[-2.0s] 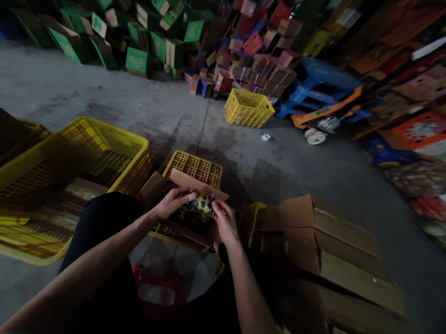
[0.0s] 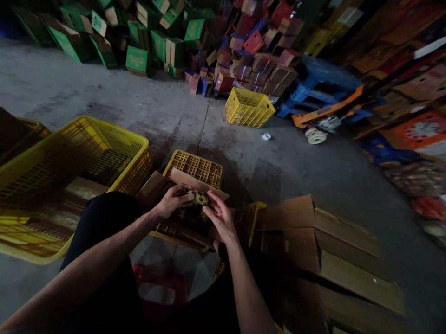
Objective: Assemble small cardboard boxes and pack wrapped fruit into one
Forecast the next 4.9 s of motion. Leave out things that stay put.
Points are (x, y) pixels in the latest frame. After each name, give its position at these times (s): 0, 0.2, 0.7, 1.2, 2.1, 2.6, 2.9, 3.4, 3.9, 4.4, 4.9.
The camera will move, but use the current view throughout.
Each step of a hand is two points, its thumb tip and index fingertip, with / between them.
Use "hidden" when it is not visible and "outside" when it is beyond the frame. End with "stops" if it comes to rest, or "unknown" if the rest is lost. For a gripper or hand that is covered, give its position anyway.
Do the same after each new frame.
plastic-wrapped yellow spotted fruit: (199, 198) (200, 200) (200, 202) (201, 202) (202, 198) (205, 198) (203, 200) (208, 201) (201, 198) (190, 201) hidden
left hand: (195, 195)/(192, 189) (193, 188)/(196, 193) (197, 197)/(197, 198) (197, 201)/(198, 197) (194, 190)/(197, 184) (198, 203)/(199, 191) (197, 199)/(193, 189) (199, 205)/(200, 197) (193, 191)/(191, 191) (187, 190)/(185, 193) (171, 188)/(175, 187)
right hand: (206, 206)/(208, 193) (210, 202)/(210, 195) (211, 200)/(208, 205) (212, 200)/(208, 203) (212, 201)/(211, 197) (211, 203)/(207, 204) (213, 202)/(213, 201) (216, 200)/(216, 197) (211, 203)/(213, 196) (209, 203)/(208, 201) (207, 204)/(203, 202)

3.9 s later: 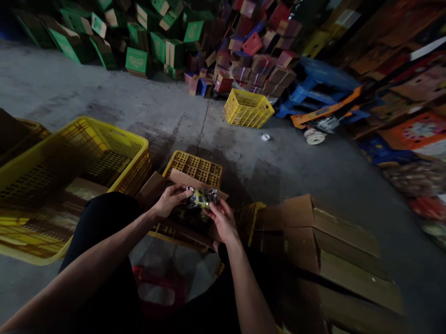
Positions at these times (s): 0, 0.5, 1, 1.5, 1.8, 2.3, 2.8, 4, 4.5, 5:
plastic-wrapped yellow spotted fruit: (201, 198) (189, 201) hidden hidden hidden hidden hidden hidden hidden hidden
plastic-wrapped yellow spotted fruit: hidden hidden hidden hidden hidden hidden (193, 200) (200, 196) stops
left hand: (193, 191)/(190, 191) (187, 190)/(185, 193) (170, 189)/(174, 187) unknown
right hand: (210, 203)/(213, 196) (209, 203)/(207, 201) (206, 204)/(203, 202) (205, 205)/(201, 204) (205, 205)/(201, 204) (205, 205)/(201, 204) (204, 206)/(201, 203) (214, 200)/(215, 198) (212, 202)/(212, 199) (212, 203)/(210, 197)

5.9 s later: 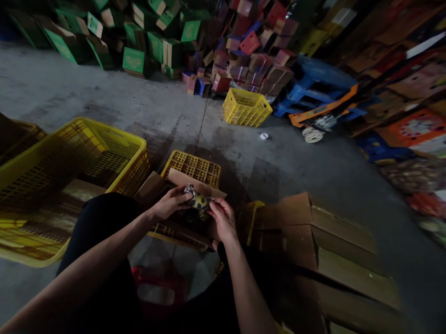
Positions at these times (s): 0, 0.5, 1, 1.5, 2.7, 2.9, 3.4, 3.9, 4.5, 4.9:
plastic-wrapped yellow spotted fruit: hidden hidden hidden hidden hidden (190, 211) (199, 206) stops
left hand: (192, 195)/(194, 187) (192, 195)/(192, 194) (190, 189)/(193, 188) (192, 200)/(192, 182) (165, 205)/(171, 206) (172, 203)/(180, 198) (191, 200)/(189, 197) (191, 191)/(187, 192) (193, 198)/(195, 190) (193, 195)/(194, 193)
right hand: (211, 202)/(212, 201) (210, 201)/(209, 197) (210, 203)/(207, 202) (208, 202)/(210, 192) (184, 210)/(183, 216) (198, 202)/(195, 207) (213, 201)/(213, 205) (210, 203)/(211, 201) (207, 202)/(209, 197) (206, 202)/(208, 201)

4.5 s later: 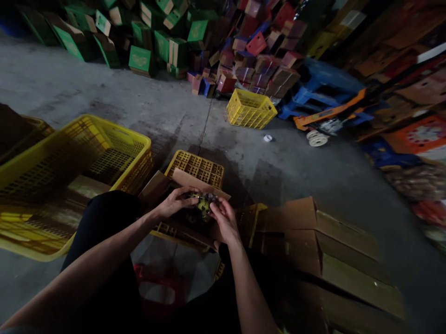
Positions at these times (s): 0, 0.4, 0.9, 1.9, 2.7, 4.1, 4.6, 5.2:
left hand: (198, 199)/(200, 191) (199, 196)/(198, 194) (198, 201)/(202, 188) (198, 201)/(201, 189) (195, 190)/(194, 194) (171, 203)/(179, 197) (179, 203)/(187, 195) (199, 201)/(198, 192)
right hand: (211, 203)/(213, 199) (211, 204)/(212, 203) (214, 202)/(214, 201) (212, 202)/(212, 195) (212, 202)/(211, 198) (200, 206)/(196, 198) (203, 207)/(197, 204) (215, 201)/(215, 197)

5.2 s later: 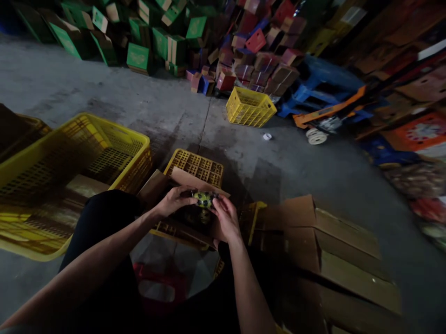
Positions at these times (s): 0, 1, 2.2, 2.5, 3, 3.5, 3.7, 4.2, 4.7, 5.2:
left hand: (198, 200)/(197, 191) (195, 190)/(190, 192) (197, 200)/(199, 190) (198, 201)/(201, 190) (194, 198)/(195, 184) (198, 201)/(200, 188) (198, 202)/(200, 190) (198, 199)/(197, 188) (197, 200)/(199, 187) (200, 205)/(202, 196)
right hand: (214, 199)/(215, 196) (215, 198)/(214, 199) (209, 203)/(209, 195) (210, 202)/(209, 201) (215, 199)/(214, 189) (209, 202)/(211, 194) (209, 202)/(211, 196) (210, 202)/(214, 193) (206, 204)/(207, 194) (211, 199)/(209, 194)

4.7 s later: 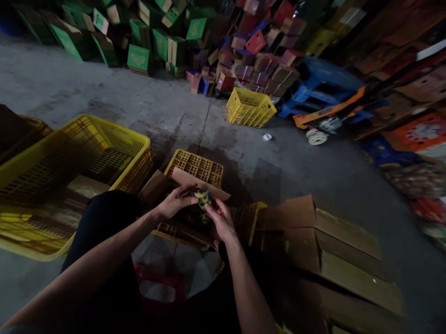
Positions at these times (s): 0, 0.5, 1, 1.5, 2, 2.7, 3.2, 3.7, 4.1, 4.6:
plastic-wrapped green spotted fruit: (203, 198) (200, 204) (203, 203) (203, 202) (202, 199) (202, 197) (203, 196) (202, 196) (201, 198) (192, 194)
left hand: (198, 200)/(199, 187) (200, 206)/(202, 196) (201, 208)/(204, 197) (200, 204)/(201, 193) (199, 200)/(196, 192) (197, 200)/(196, 190) (198, 202)/(198, 188) (196, 198)/(195, 190) (198, 207)/(200, 187) (194, 196)/(195, 188)
right hand: (206, 204)/(207, 194) (211, 200)/(209, 194) (215, 200)/(215, 201) (213, 201)/(214, 200) (213, 200)/(213, 196) (215, 200)/(214, 198) (215, 198)/(213, 194) (207, 204)/(216, 189) (208, 202)/(210, 195) (208, 200)/(208, 194)

